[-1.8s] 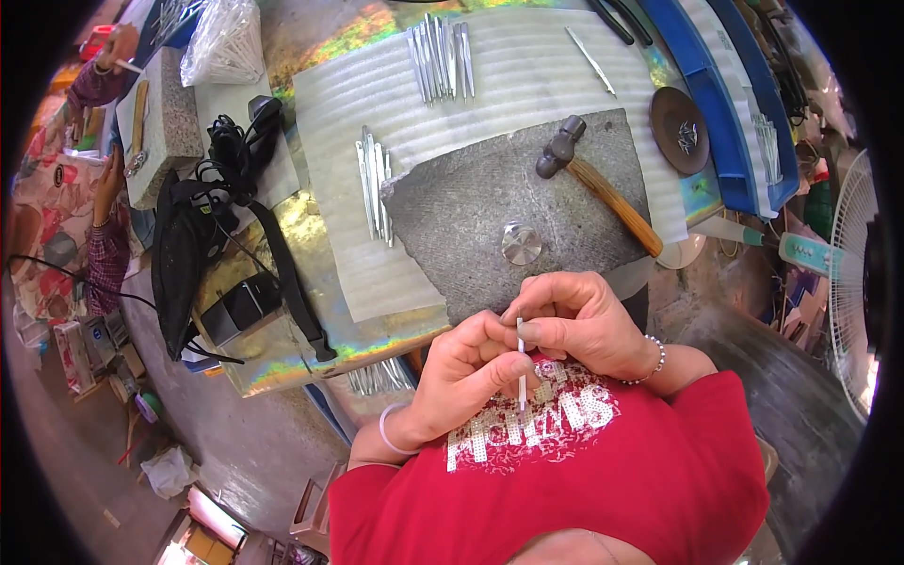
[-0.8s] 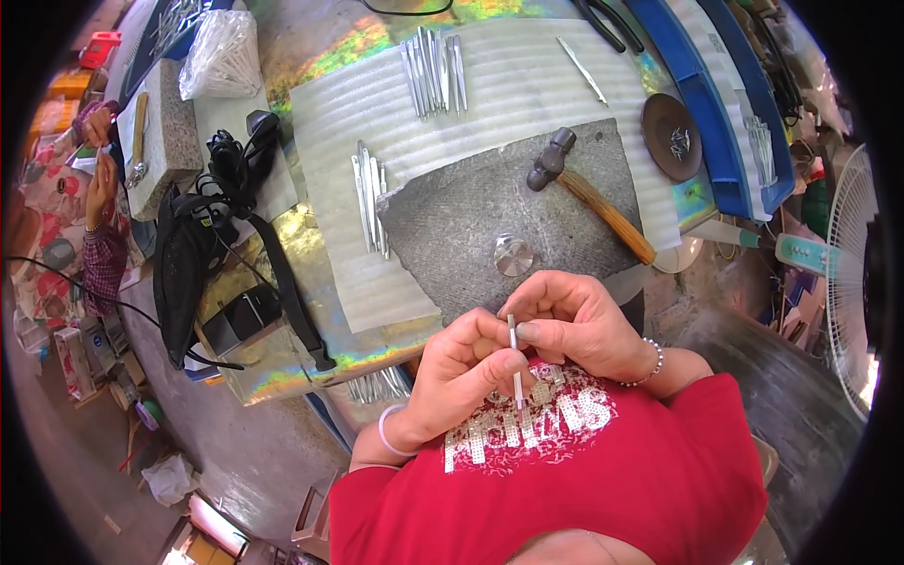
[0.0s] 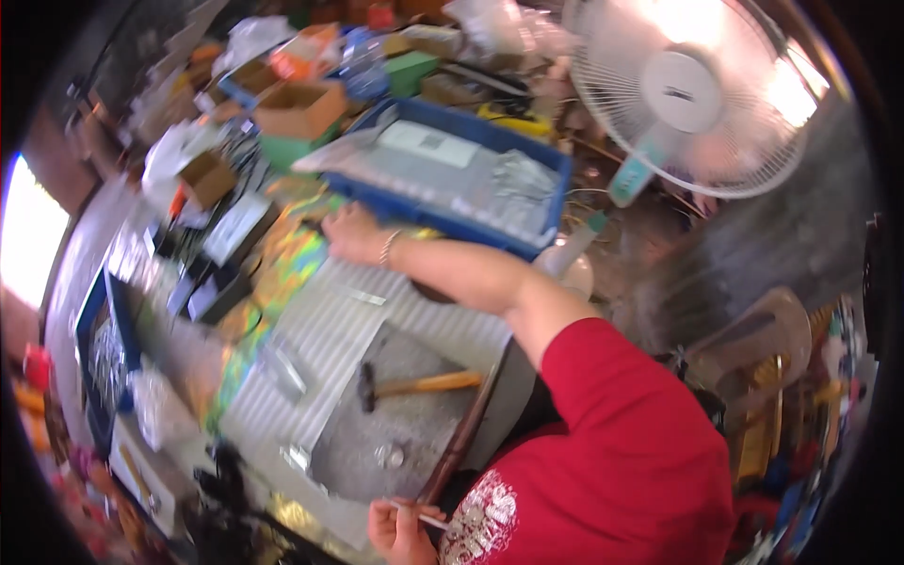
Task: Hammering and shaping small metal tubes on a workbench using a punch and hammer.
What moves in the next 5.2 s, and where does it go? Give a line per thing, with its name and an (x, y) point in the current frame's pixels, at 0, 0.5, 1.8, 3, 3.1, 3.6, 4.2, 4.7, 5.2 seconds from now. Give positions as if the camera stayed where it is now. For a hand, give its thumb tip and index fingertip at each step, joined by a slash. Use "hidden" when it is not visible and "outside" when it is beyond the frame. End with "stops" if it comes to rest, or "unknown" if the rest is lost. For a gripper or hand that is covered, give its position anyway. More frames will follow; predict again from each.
slim silver metal tube: (421, 517) (425, 505) (474, 502) hidden hidden (482, 476) hidden hidden hidden
black pliers: (319, 225) (408, 266) (476, 456) (496, 467) (498, 470) (495, 467) (494, 472) (494, 485) (489, 480)
left hand: (407, 506)/(408, 508) (406, 488)/(405, 482) (461, 478)/(479, 469) (482, 477)/(487, 480) (482, 482)/(494, 487) (483, 479)/(497, 477) (481, 482)/(494, 485) (482, 495)/(495, 501) (477, 488)/(478, 491)
right hand: (334, 243)/(337, 228) (412, 270)/(403, 287) (521, 466)/(512, 468) (518, 475)/(510, 458) (520, 478)/(512, 460) (522, 479)/(500, 461) (513, 481)/(503, 463) (521, 496)/(512, 474) (512, 487)/(503, 471)

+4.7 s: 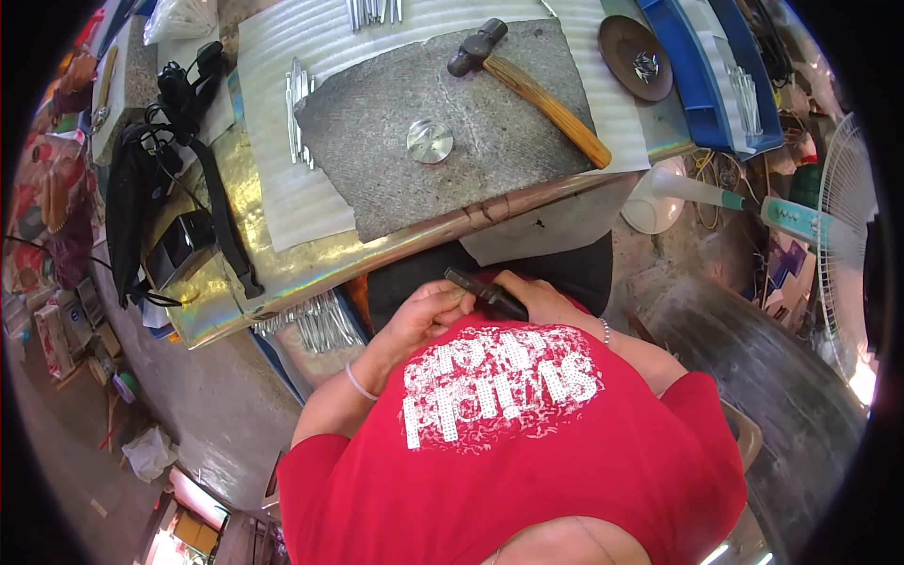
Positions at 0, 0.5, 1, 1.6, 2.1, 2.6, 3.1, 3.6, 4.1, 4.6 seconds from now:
slim silver metal tube: hidden hidden hidden hidden hidden hidden (457, 270) (413, 287) (397, 171) (510, 191)
black pliers: (486, 292) (481, 283) (477, 294) (473, 297) (467, 299) (501, 269) (498, 279) (619, 116) outside outside
left hand: (459, 292)/(465, 311) (458, 279)/(455, 283) (460, 293)/(454, 299) (444, 292)/(441, 312) (444, 300)/(439, 300) (409, 318)/(406, 314) (470, 277)/(469, 283) (429, 286)/(429, 286) (426, 179)/(434, 178) (537, 206)/(540, 205)
right hand: (490, 328)/(498, 298) (489, 311)/(492, 286) (486, 326)/(493, 297) (484, 326)/(491, 299) (482, 330)/(490, 301) (501, 301)/(507, 273) (496, 318)/(500, 270) (606, 165)/(618, 124) outside (555, 232)/(555, 209)

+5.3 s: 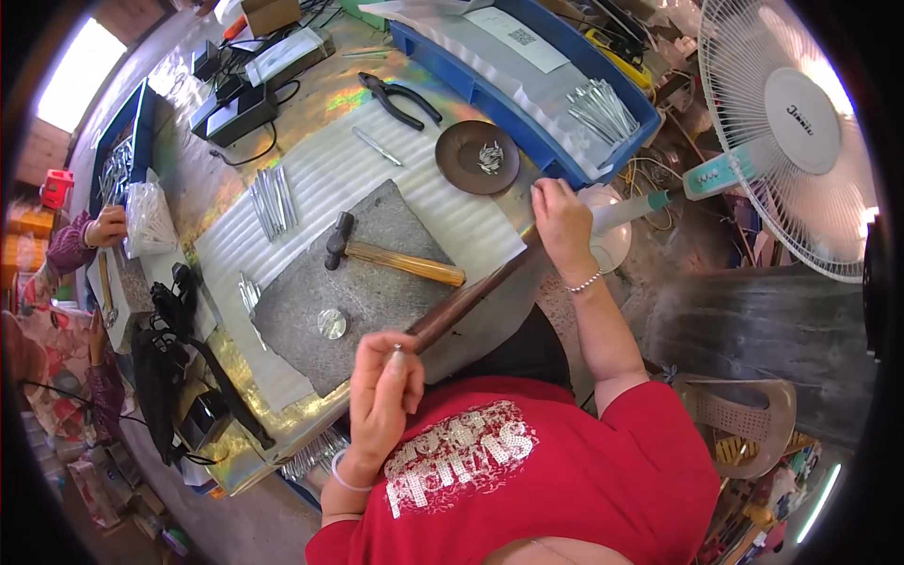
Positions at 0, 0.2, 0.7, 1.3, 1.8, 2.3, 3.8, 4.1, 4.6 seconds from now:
slim silver metal tube: (398, 353) (326, 375) (280, 396) (301, 356) (296, 379) (276, 375) (300, 373) (305, 376) (305, 387)
wooden-handled ball-peen hammer: (383, 256) (383, 256) (383, 256) (462, 177) (481, 148) (479, 153) (362, 340) (362, 349) (370, 355)
left hand: (398, 355)/(408, 341) (328, 379)/(330, 363) (285, 402)/(272, 405) (293, 387)/(283, 389) (294, 399)/(289, 397) (305, 377)/(296, 373) (317, 379)/(329, 367) (316, 385)/(330, 374) (328, 392)/(335, 378)
right hand: (538, 191)/(543, 185) (566, 223)/(565, 212) (438, 260)/(431, 218) (463, 199)/(464, 185) (490, 164)/(499, 154) (490, 162)/(499, 154) (362, 374)/(345, 367) (362, 390)/(348, 376) (365, 389)/(358, 381)

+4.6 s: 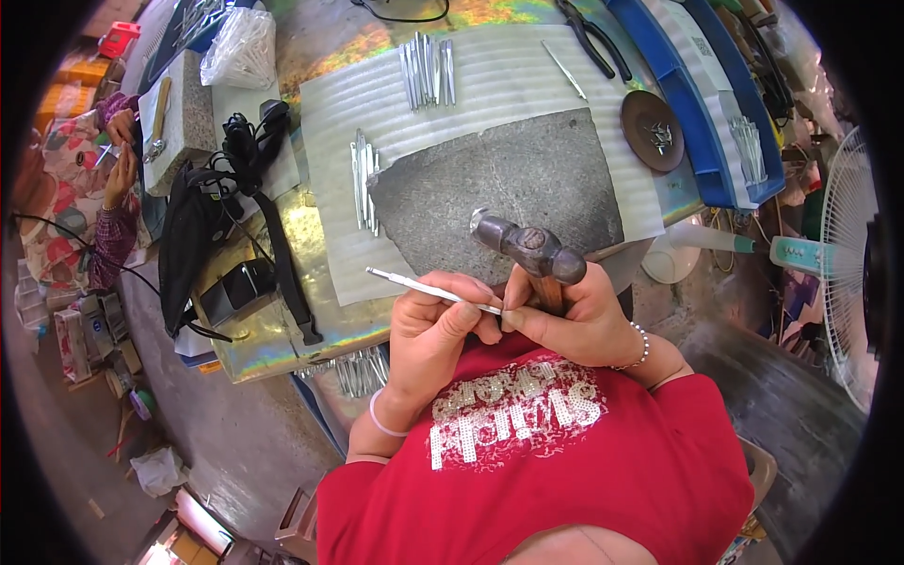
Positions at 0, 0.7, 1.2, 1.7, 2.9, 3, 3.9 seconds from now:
slim silver metal tube: (435, 291) (440, 293) (425, 280) (417, 242) (436, 247) (457, 260) (514, 256)
wooden-handled ball-peen hammer: (544, 281) (557, 278) (552, 235) (511, 212) (560, 214) (559, 216) (608, 274)
left hand: (468, 307)/(479, 293) (468, 306)/(478, 289) (453, 290)/(458, 280) (461, 246)/(462, 237) (475, 239)/(480, 234) (477, 244)/(484, 235) (488, 252)/(498, 239)
right hand: (512, 316)/(511, 305) (518, 312)/(518, 299) (529, 263)/(518, 243) (508, 245)/(506, 198) (542, 237)/(543, 223) (540, 237)/(542, 222) (600, 313)/(590, 247)

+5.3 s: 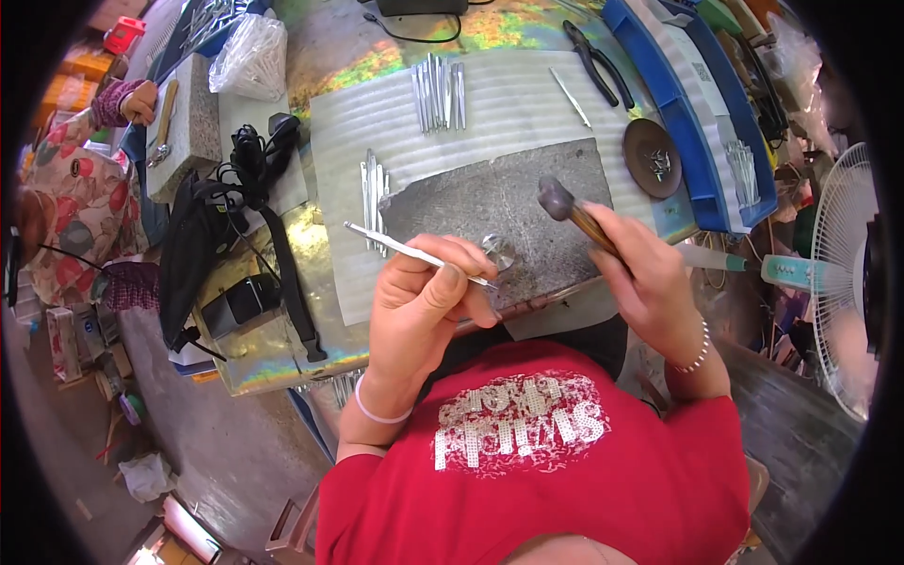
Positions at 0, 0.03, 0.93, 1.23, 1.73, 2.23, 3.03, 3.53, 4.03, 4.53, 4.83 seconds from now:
slim silver metal tube: (420, 256) (418, 257) (501, 307) (517, 296) (467, 322) (463, 330) (463, 328) (466, 323) (500, 330) (468, 336) (470, 338)
wooden-handled ball-peen hammer: (590, 229) (582, 222) (559, 204) (559, 204) (559, 206) (504, 322) (513, 320) (594, 221) (594, 207) stops
left hand: (466, 270)/(478, 269) (457, 270)/(473, 269) (492, 330)/(490, 304) (498, 328)/(498, 305) (464, 346)/(465, 341) (463, 345)/(464, 343) (460, 345)/(462, 343) (459, 352)/(464, 348) (493, 360)/(494, 351) (467, 370)/(464, 363) (465, 369)/(468, 362)
right hand: (604, 258)/(598, 206) (594, 249)/(587, 200) (560, 265)/(546, 261) (550, 256)/(531, 261) (586, 236)/(572, 195) (527, 338)/(497, 299) (528, 333)/(501, 298) (600, 236)/(593, 199) (500, 335)/(481, 319) (470, 322)/(457, 334) (469, 330)/(462, 333)

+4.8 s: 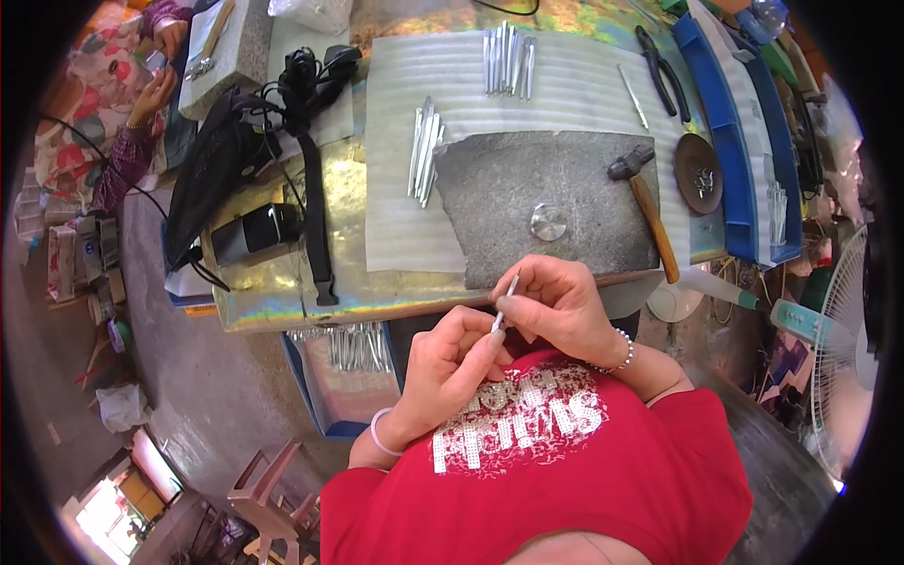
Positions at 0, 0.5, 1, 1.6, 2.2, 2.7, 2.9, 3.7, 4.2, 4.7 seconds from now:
slim silver metal tube: (504, 305) (490, 312) (458, 333) (506, 311) (526, 310) (523, 344) (528, 335) (523, 346) (534, 344) (547, 330)
slim silver metal tube: (633, 96) (633, 96) (613, 176) (552, 329) (540, 304) (531, 336) (540, 327) (540, 331) (546, 334) (557, 323)
left hand: (491, 338)/(495, 331) (457, 317)/(468, 292) (444, 324)/(456, 294) (508, 309)/(516, 282) (523, 326)/(517, 312) (532, 323)/(529, 319) (541, 325)/(533, 320) (552, 324)/(523, 333) (550, 321)/(540, 325) (561, 305)/(557, 309)
right hand: (508, 295)/(499, 297) (560, 298)/(549, 286) (631, 79)/(631, 67) (562, 307)/(553, 303) (535, 321)/(540, 303) (540, 292)/(547, 301) (539, 267)/(546, 282) (544, 267)/(549, 284) (540, 267)/(548, 282) (552, 252)/(557, 272)

